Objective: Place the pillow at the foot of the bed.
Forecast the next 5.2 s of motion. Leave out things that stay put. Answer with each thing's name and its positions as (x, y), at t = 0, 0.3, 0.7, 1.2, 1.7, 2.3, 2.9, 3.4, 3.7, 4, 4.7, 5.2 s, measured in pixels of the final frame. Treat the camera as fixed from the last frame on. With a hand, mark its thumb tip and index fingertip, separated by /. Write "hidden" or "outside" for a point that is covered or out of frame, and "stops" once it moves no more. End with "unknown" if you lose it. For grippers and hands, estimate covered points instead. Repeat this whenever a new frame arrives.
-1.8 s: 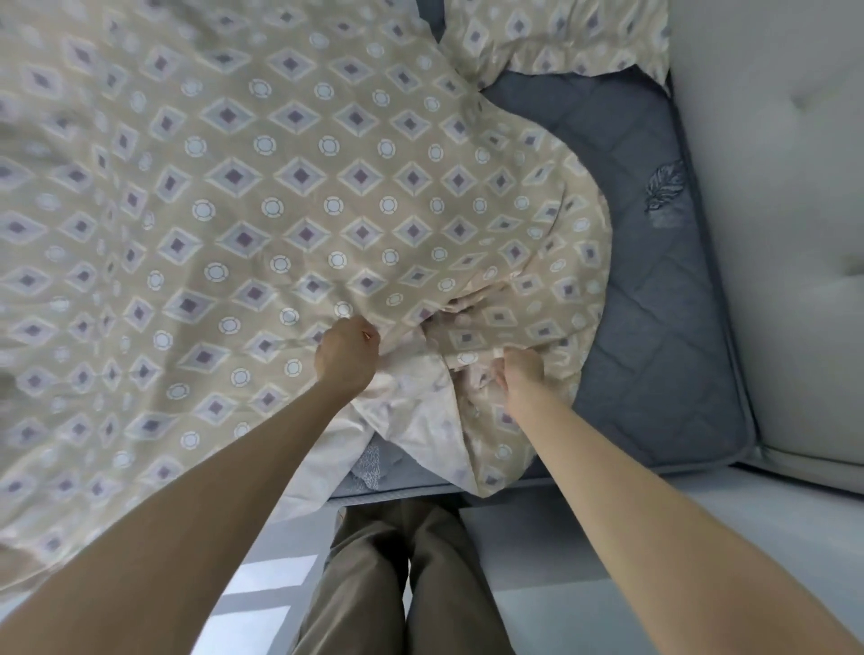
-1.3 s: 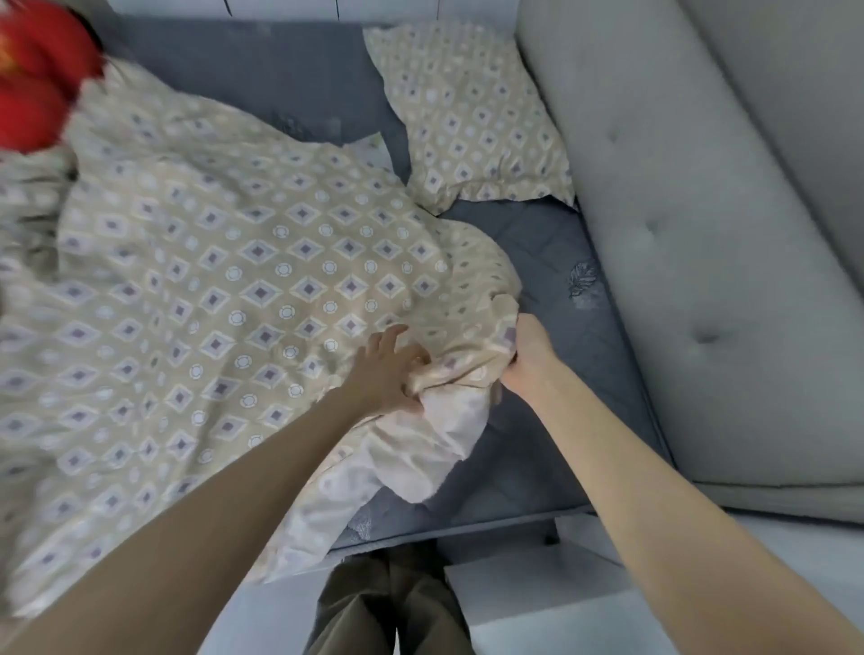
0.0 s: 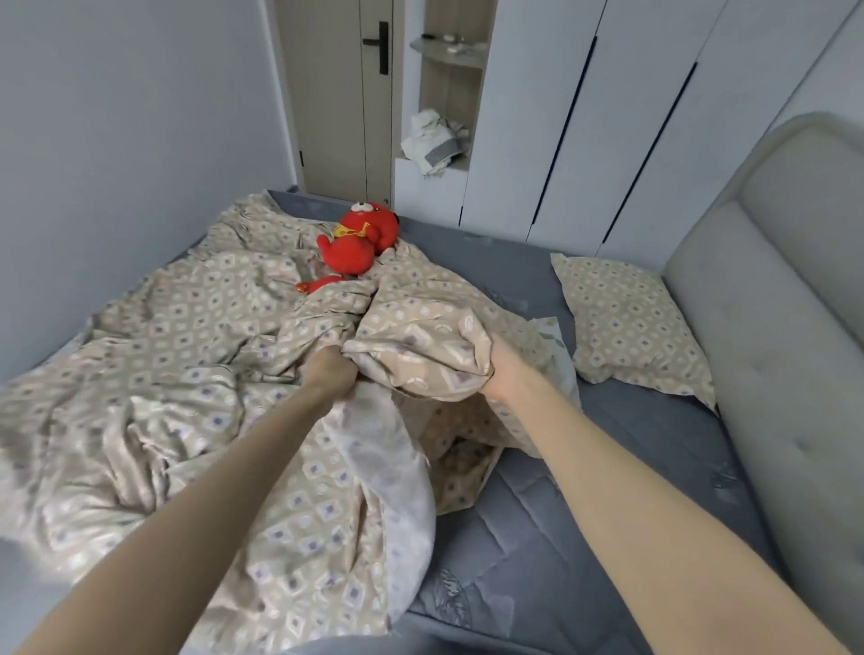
beige diamond-patterned sheet: (277, 398) (169, 392) (112, 388) (272, 383) (272, 383) (272, 383) (368, 318) (344, 293) (347, 377) stops
pale blue floral pillow: (556, 354) (556, 354) (556, 354) (556, 354) (556, 354) (556, 354) (505, 357) (521, 338) (541, 328) (609, 373) outside outside
left hand: (345, 359)/(348, 359) (164, 298)/(136, 286) outside (176, 331)/(198, 309) (437, 358)/(446, 341) (473, 388)/(448, 373) (412, 353)/(409, 348) (466, 337)/(458, 298) (510, 370)/(501, 285) (516, 345)/(551, 309) outside outside
right hand: (463, 327)/(443, 337) (276, 308)/(261, 310) (62, 334)/(44, 330) (283, 349)/(284, 346) (511, 390)/(503, 392) (499, 408)/(495, 406) (491, 350)/(484, 354) (543, 289)/(535, 302) (602, 287)/(587, 295) (677, 360)/(668, 354) outside outside

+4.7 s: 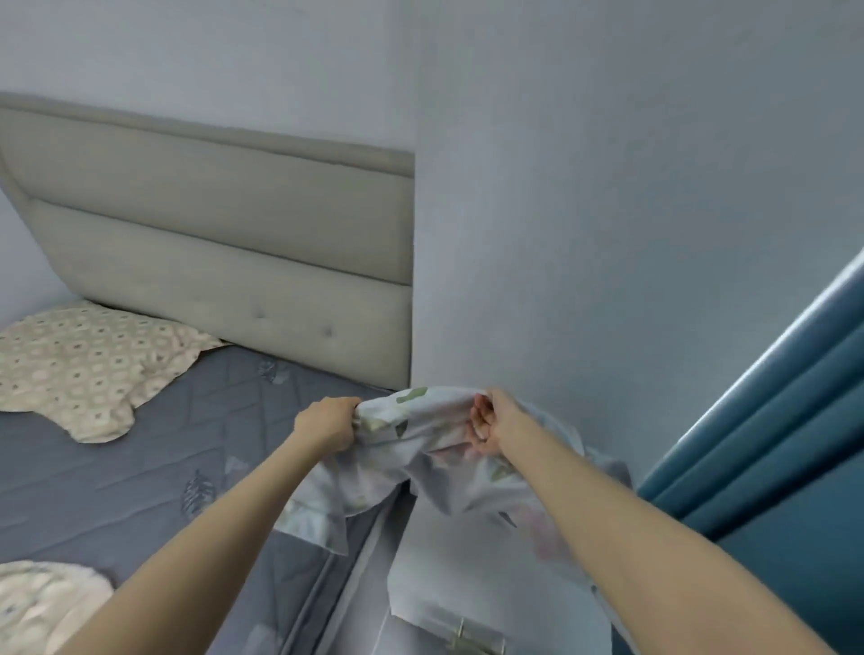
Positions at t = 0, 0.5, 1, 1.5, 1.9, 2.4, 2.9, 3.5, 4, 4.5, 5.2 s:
pale blue floral pillow: (432, 439) (493, 503) (514, 544) (577, 520) stops
beige diamond-patterned pillow: (95, 362) (95, 362) (95, 362) (95, 362) (95, 362) (95, 362) (95, 362) (95, 362) (109, 360) (98, 363) (167, 447)
left hand: (342, 427)/(363, 409) (444, 409)/(442, 400) (469, 459)/(479, 447) (468, 445)/(473, 439) (352, 428)/(357, 417) (88, 474)/(102, 464) (26, 502)/(32, 494) (80, 543)/(77, 528) (82, 541)/(78, 527) (66, 529)/(57, 521) (138, 510)/(138, 489)
right hand: (482, 397)/(478, 396) (562, 412)/(556, 407) (559, 483)/(553, 476) (526, 453)/(516, 447) (426, 399)/(412, 395) (208, 420)/(191, 420) (126, 430)/(115, 436) (110, 456)/(112, 454) (97, 432)/(92, 437) (122, 403)/(121, 403) (231, 478)/(253, 487)

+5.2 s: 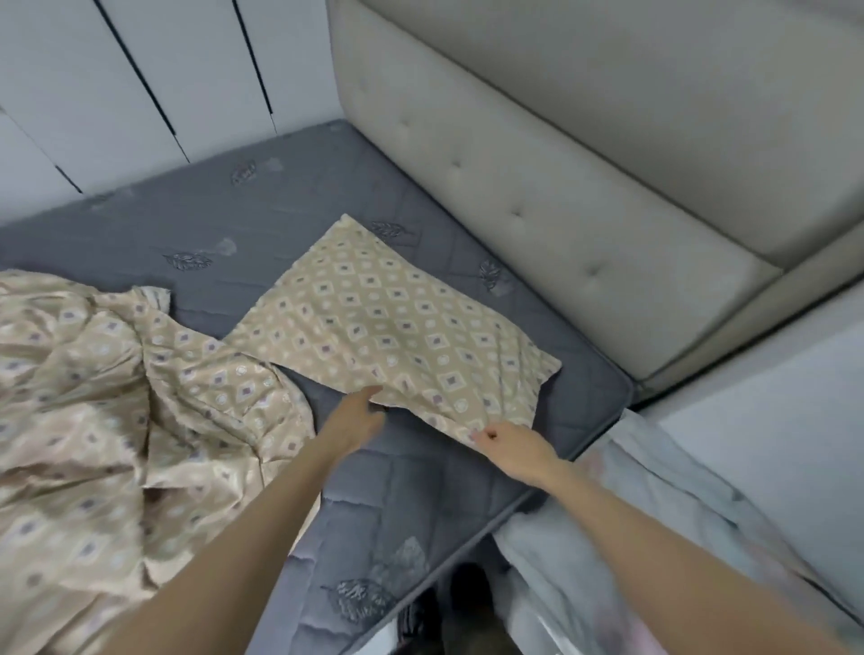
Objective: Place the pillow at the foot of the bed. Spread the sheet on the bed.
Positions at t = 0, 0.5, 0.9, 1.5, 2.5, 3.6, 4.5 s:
beige diamond-patterned pillow: (398, 331) (508, 466) (586, 563) (536, 482) (526, 464) outside outside
left hand: (378, 413)/(378, 382) (536, 533)/(530, 472) (619, 580)/(611, 522) (459, 485)/(463, 425) (450, 423)/(459, 417) (789, 554)/(801, 543) (751, 637)/(769, 607)
right hand: (472, 430)/(495, 458) (722, 559)/(752, 594) outside (557, 498)/(563, 431) (576, 450)/(562, 434) outside outside

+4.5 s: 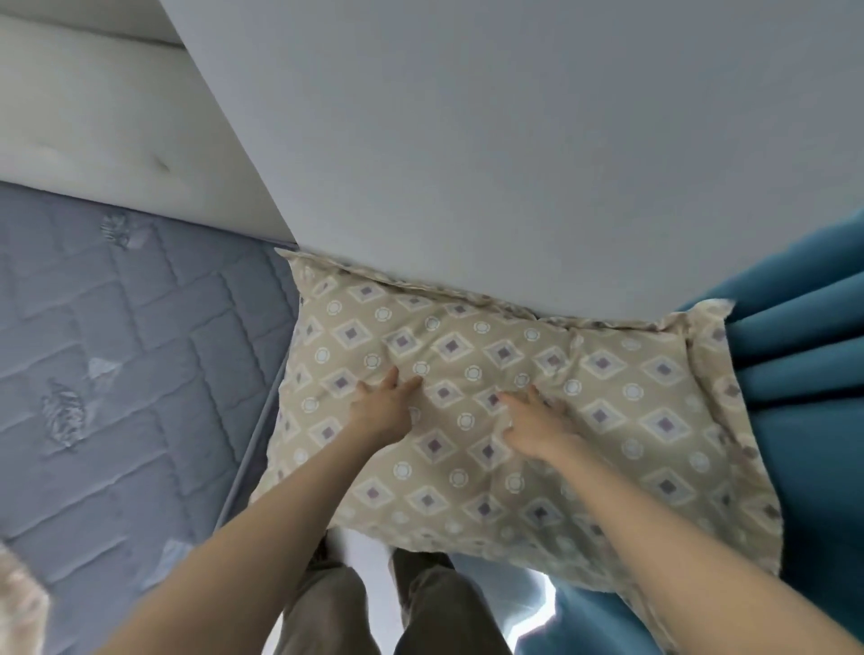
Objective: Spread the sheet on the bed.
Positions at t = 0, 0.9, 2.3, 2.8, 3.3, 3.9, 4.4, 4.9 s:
beige diamond-patterned sheet: (19, 601) (19, 601) (19, 601) (19, 601) outside hidden hidden outside
beige diamond-patterned pillow: (506, 425) (414, 355) stops
left hand: (401, 407)/(417, 371) outside outside outside outside unknown
right hand: (513, 427)/(498, 390) outside outside outside outside outside outside outside

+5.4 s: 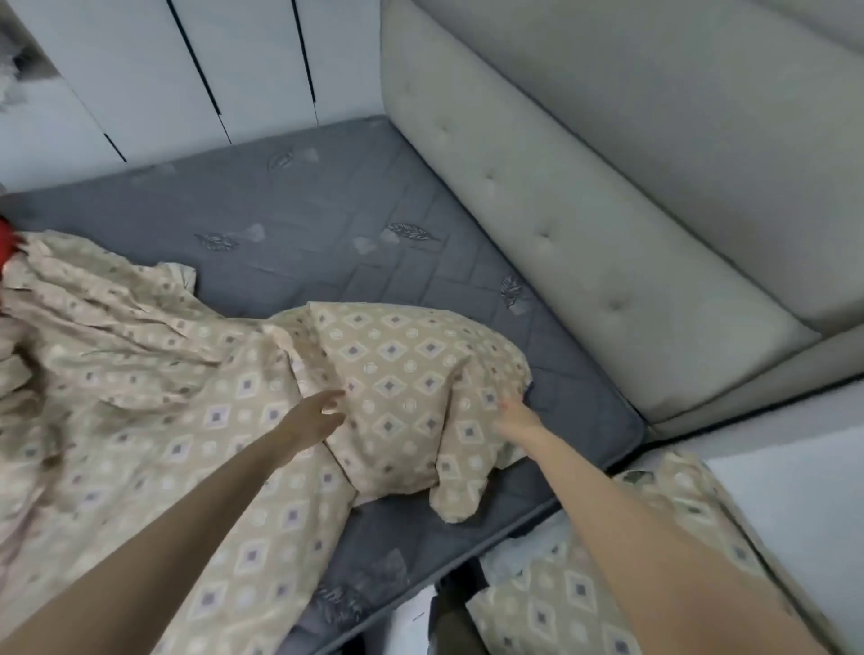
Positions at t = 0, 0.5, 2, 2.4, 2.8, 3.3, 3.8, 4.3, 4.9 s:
beige diamond-patterned sheet: (223, 412) (292, 418) (476, 420) (492, 398) (489, 416) (492, 436) (139, 475) stops
left hand: (343, 413)/(343, 391) (407, 431)/(406, 414) (619, 327)/(612, 332) (577, 239)/(567, 215) (620, 347)/(643, 275) (644, 349)/(646, 355) (580, 330)/(587, 325) (93, 510)/(125, 464) unknown
right hand: (482, 413)/(492, 400) (481, 453)/(486, 434) (753, 362)/(750, 323) (755, 339)/(760, 356) (758, 319)/(774, 331) (733, 366)/(755, 360) (661, 342)/(657, 321) (307, 395)/(285, 385) unknown

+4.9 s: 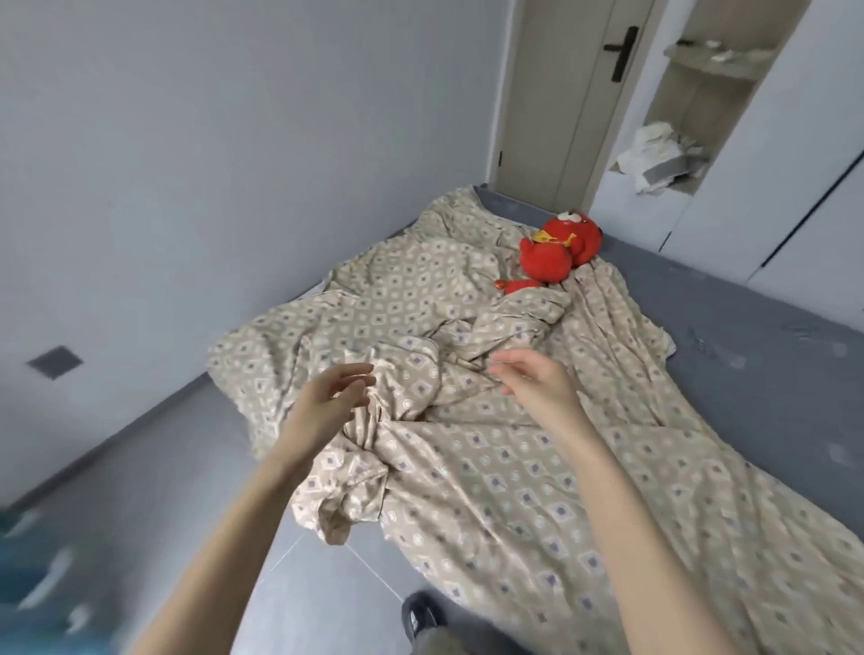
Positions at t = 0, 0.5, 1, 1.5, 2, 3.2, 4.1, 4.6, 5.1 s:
beige diamond-patterned sheet: (486, 398) (486, 398) (486, 398) (486, 398) (398, 315) (403, 310) (350, 275) (408, 332) (404, 303)
left hand: (359, 383)/(374, 369) (274, 309)/(285, 303) (271, 261)/(281, 256) (279, 261)/(286, 263) (288, 280)/(297, 282) (329, 267)/(339, 270) (280, 239)/(287, 241) (336, 301)/(343, 304) (348, 287)/(360, 292)
right hand: (493, 367)/(488, 359) (365, 309)/(359, 305) (355, 300)/(360, 295) (320, 315)/(339, 319) (340, 344)/(349, 346) (345, 338)/(344, 336) (306, 304)/(318, 305) (350, 382)/(370, 405) (370, 353)/(361, 353)

